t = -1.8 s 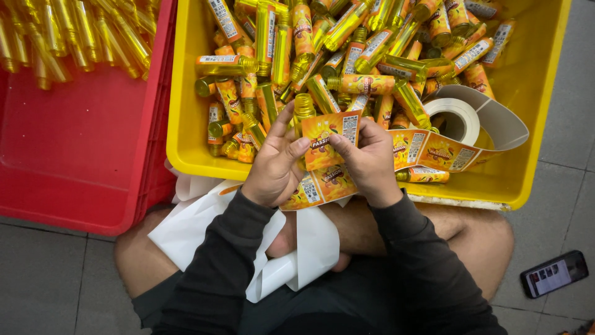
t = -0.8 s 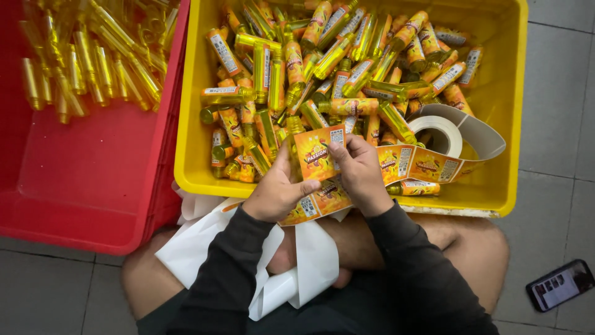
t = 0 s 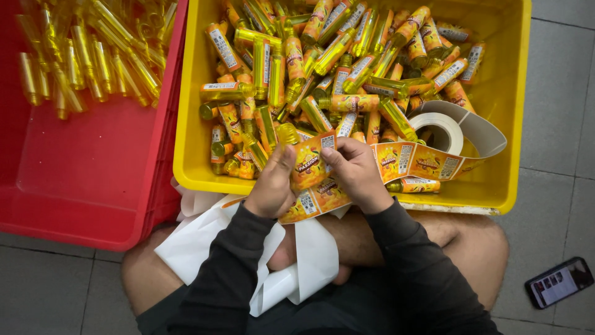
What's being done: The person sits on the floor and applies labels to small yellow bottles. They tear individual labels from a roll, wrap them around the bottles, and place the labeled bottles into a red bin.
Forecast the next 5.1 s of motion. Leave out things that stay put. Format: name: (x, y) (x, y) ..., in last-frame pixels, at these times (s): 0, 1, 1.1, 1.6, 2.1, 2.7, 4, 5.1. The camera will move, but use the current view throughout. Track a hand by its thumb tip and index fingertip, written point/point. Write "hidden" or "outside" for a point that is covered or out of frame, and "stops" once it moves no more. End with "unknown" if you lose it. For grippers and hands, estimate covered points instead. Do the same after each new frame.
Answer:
small yellow bottle: (296, 156) (300, 152) (301, 151) (299, 151) (305, 148) (300, 151) (303, 145) (298, 148)
left hand: (290, 153)/(305, 132) (313, 171)/(309, 137) (317, 179)/(308, 138) (316, 174)/(311, 140) (314, 171)/(316, 141) (312, 163)/(315, 151) (317, 170)/(306, 131) (304, 156)/(311, 147)

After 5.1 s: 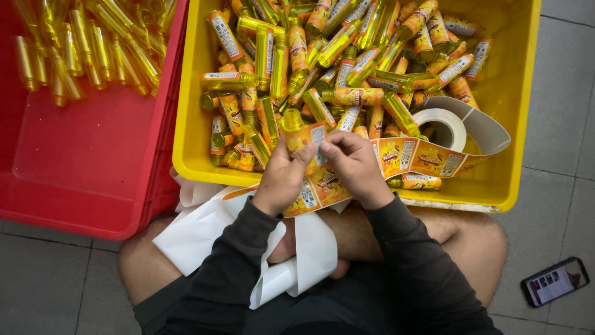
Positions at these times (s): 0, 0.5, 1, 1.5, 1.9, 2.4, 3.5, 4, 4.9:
small yellow bottle: (299, 141) (305, 138) (299, 146) (299, 139) (299, 141) (308, 140) (314, 140) stops
orange Passion label: (308, 146) (312, 143) (306, 149) (311, 140) (308, 137) (318, 139) (322, 141) stops
left hand: (306, 150)/(313, 141) (315, 151)/(318, 139) (306, 148)/(309, 141) (306, 146)/(307, 132) (304, 146)/(302, 135) (308, 148)/(306, 127) (314, 148)/(302, 125) (309, 144)/(301, 131) (313, 146)/(299, 133)
right hand: (323, 148)/(321, 155) (329, 141)/(327, 146) (316, 154)/(316, 152) (313, 162)/(316, 141) (332, 143)/(327, 130) (331, 146)/(327, 123) (329, 148)/(334, 118) (335, 141)/(335, 119) (333, 143)/(337, 125)

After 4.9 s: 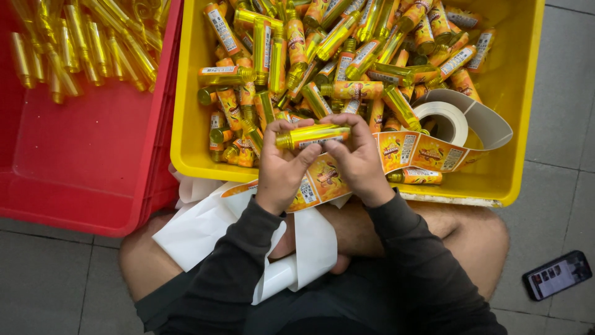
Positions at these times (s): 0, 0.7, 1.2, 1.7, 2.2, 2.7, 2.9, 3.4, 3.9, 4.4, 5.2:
small yellow bottle: (313, 137) (344, 69) (353, 66) stops
orange Passion label: (322, 141) (342, 72) (351, 63) stops
orange Passion label: hidden hidden hidden hidden (322, 323) (321, 277) (298, 252) (256, 264) (201, 257) (183, 242) (43, 201)
roll of orange labels with trailing strip: (399, 150) (399, 150) (384, 177) (380, 208) (353, 223) (370, 171) (337, 156) (344, 197) (307, 209) (298, 204) (339, 181)
left hand: (311, 142)/(296, 129) (321, 152)/(316, 132) (291, 189)/(279, 153) (308, 263)/(302, 247) (308, 293)/(299, 231) (308, 304)/(299, 236) (299, 281)/(299, 255) (263, 311)/(261, 309) (206, 309)/(201, 308) (180, 301)/(190, 272) (82, 261)/(39, 212)
right hand: (331, 139)/(335, 121) (348, 124)/(396, 70) (343, 193)/(329, 183) (390, 216)/(372, 205) (316, 271)/(323, 248) (359, 224)/(400, 203) (320, 258)/(328, 237) (283, 295)/(271, 284) (207, 301)/(197, 286) (187, 282)/(183, 275) (66, 237)/(59, 221)

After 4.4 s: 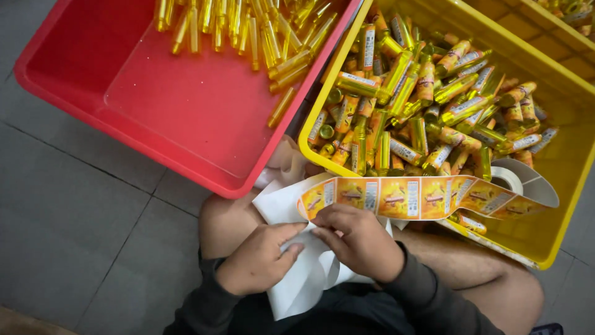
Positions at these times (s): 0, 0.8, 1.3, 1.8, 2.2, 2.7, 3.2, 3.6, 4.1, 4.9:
small yellow bottle: hidden hidden hidden (223, 29) (261, 58) (402, 104) (417, 126) stops
orange Passion label: (318, 198) (260, 115) (265, 15) (258, 21) (325, 69) (457, 132) (451, 153) (444, 153) (437, 150) (434, 148)
roll of orange labels with trailing strip: (418, 198) (484, 181) stops
left hand: (298, 251)/(307, 228) (278, 178)/(244, 124) (217, 38)/(210, 13) (227, 37)/(218, 26) (243, 43)/(240, 17) (394, 93)/(391, 70) (412, 137)/(410, 107) (413, 136)/(412, 112) (414, 133)/(415, 112) (422, 139)/(418, 114)
right hand: (318, 234)/(317, 227) (264, 153)/(259, 138) (278, 17)/(275, 24) (273, 27)/(272, 24) (341, 73)/(330, 65) (465, 137)/(468, 131) (456, 149)/(456, 150) (446, 151)/(449, 154) (440, 147)/(442, 150) (434, 152)/(437, 149)

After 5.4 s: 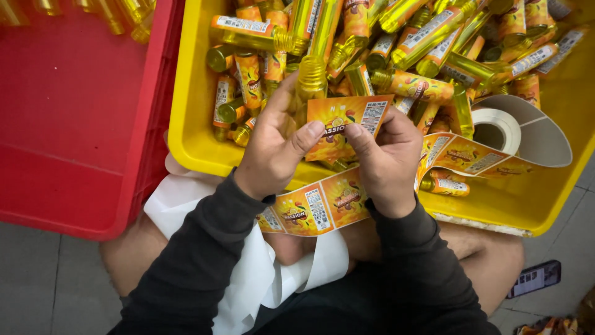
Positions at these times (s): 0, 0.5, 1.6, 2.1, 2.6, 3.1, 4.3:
small yellow bottle: (312, 102) (313, 103) (315, 107) (316, 107) (320, 111) (312, 107) (330, 110)
orange Passion label: (347, 127) (348, 128) (342, 128) (344, 127) (347, 120) (333, 113) (349, 94)
left hand: (319, 131)/(315, 72) (320, 133)/(316, 72) (322, 136)/(317, 73) (325, 136)/(319, 75) (335, 158)/(334, 87) (322, 126)/(333, 89) (323, 131)/(319, 89)
right hand: (351, 130)/(357, 125) (353, 130)/(358, 125) (348, 131)/(351, 124) (362, 124)/(357, 125) (380, 109)/(364, 119) (365, 106)/(356, 100) (368, 119)/(372, 81)

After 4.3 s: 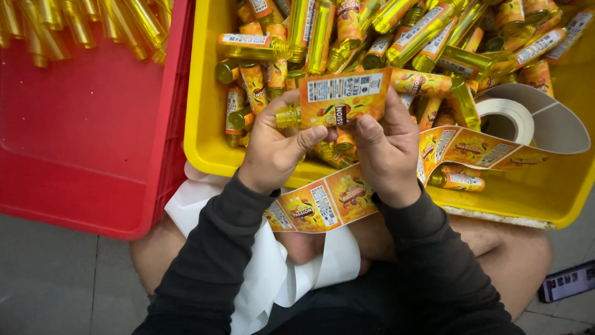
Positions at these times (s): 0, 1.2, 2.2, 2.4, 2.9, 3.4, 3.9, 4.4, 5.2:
small yellow bottle: (327, 114) (324, 108) (328, 108) (325, 106) (325, 113) (324, 113) (323, 115) (331, 93) (348, 148)
orange Passion label: (344, 98) (339, 107) (340, 109) (337, 109) (335, 118) (335, 119) (333, 123) (336, 99) (348, 146)
roll of orange labels with trailing strip: (436, 145) (436, 145) (436, 145) (436, 145) (436, 145) (436, 145) (436, 145) (436, 145) (396, 178)
left hand: (322, 134)/(316, 95) (317, 123)/(305, 94) (320, 122)/(304, 102) (319, 121)/(302, 92) (318, 130)/(303, 105) (315, 122)/(301, 110) (314, 118)/(306, 117) (294, 121)/(291, 105) (290, 239)/(285, 220)
right hand: (364, 119)/(365, 83) (360, 120)/(367, 83) (358, 120)/(371, 84) (362, 119)/(372, 88) (358, 124)/(370, 86) (363, 116)/(366, 92) (359, 110)/(358, 98) (362, 130)/(415, 76) (416, 178)/(414, 168)

